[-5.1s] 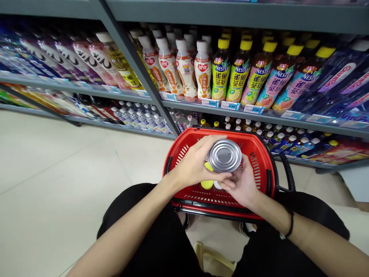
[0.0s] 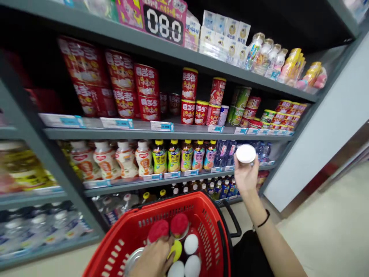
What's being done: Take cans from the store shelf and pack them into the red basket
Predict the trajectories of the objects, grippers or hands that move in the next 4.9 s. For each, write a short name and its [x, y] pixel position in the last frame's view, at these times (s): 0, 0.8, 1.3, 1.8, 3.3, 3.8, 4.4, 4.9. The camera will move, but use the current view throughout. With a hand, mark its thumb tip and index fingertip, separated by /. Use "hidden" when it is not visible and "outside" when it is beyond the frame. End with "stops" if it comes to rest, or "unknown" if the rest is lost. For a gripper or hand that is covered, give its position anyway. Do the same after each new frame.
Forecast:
green can with yellow lid: [246, 156] [171, 236] [176, 248] [177, 249] [172, 241] [184, 265] [177, 235] [170, 232]
right hand: [254, 157]/[248, 152] [183, 217]/[175, 241] [176, 227]/[177, 242] unknown

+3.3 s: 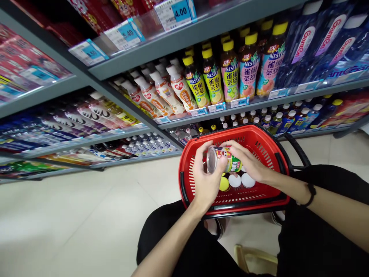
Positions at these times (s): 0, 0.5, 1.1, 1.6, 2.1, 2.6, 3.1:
green can with yellow lid: [224, 160] [238, 179] [229, 156] [221, 153] [216, 155] [211, 159] [212, 157]
left hand: [224, 157]/[213, 145] [244, 189]/[233, 163] [235, 171]/[222, 147] [228, 158]/[216, 143] unknown

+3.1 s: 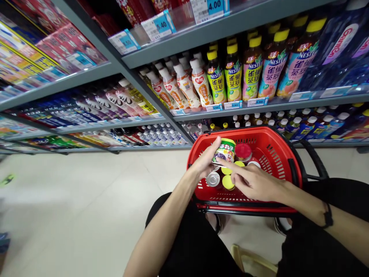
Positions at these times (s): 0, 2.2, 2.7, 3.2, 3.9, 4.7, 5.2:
green can with yellow lid: [224, 152] hidden hidden [213, 160] stops
green can with yellow lid: hidden hidden hidden outside [236, 149] [234, 151] [230, 150]

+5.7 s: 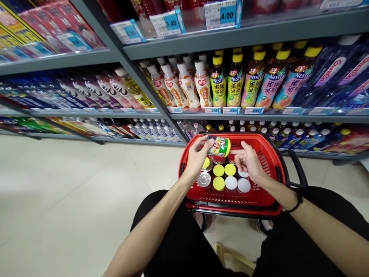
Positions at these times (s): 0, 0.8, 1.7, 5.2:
green can with yellow lid: [219, 146] [220, 150] [203, 157] hidden
left hand: [213, 139]/[211, 138] [215, 147]/[226, 150] [207, 163]/[204, 151] unknown
right hand: [239, 142]/[226, 157] [220, 160]/[220, 146] [230, 180]/[232, 176] unknown

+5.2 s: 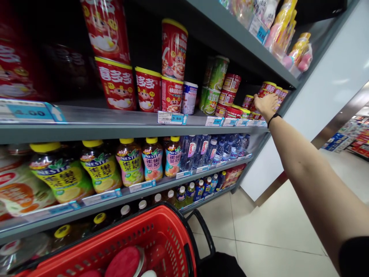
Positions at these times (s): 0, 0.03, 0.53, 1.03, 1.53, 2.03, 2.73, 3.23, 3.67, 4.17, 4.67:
red-pink can with yellow lid: [266, 92] [266, 92] [267, 87] [239, 127] outside outside outside outside outside outside outside
right hand: [255, 97]/[274, 96] [255, 97]/[274, 96] [259, 92]/[273, 91] [238, 130]/[234, 133] outside outside outside outside outside outside outside

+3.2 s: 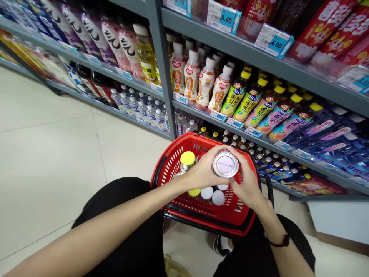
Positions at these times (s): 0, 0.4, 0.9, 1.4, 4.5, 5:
red-pink can with yellow lid: [226, 165] [228, 162] [223, 172] [187, 188] [180, 174] [180, 174]
red-pink can with yellow lid: hidden hidden hidden hidden outside [235, 159]
left hand: [230, 181]/[230, 148] [236, 162]/[233, 160] [220, 188]/[226, 163] [188, 197]/[185, 179] [207, 195]/[206, 194] [229, 177]/[231, 142]
right hand: [231, 175]/[230, 151] [221, 173]/[233, 151] [219, 169]/[226, 162] [221, 181]/[225, 177] outside [249, 154]/[238, 146]

